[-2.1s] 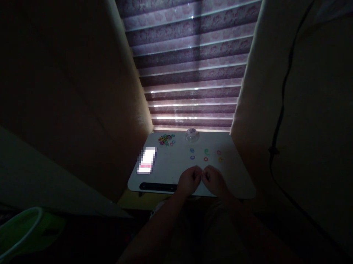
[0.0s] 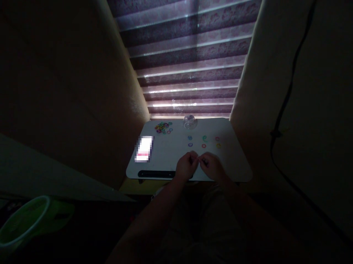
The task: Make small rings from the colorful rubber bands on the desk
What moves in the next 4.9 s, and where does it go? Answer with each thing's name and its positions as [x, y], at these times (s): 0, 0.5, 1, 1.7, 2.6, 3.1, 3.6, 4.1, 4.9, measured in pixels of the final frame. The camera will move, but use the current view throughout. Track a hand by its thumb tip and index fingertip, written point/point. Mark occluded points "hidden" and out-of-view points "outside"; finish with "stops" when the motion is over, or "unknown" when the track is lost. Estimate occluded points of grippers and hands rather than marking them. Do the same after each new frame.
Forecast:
left hand: [197, 159]/[195, 159] [198, 162]/[202, 158] [199, 162]/[203, 157] [200, 161]/[202, 160] [198, 160]/[198, 160] stops

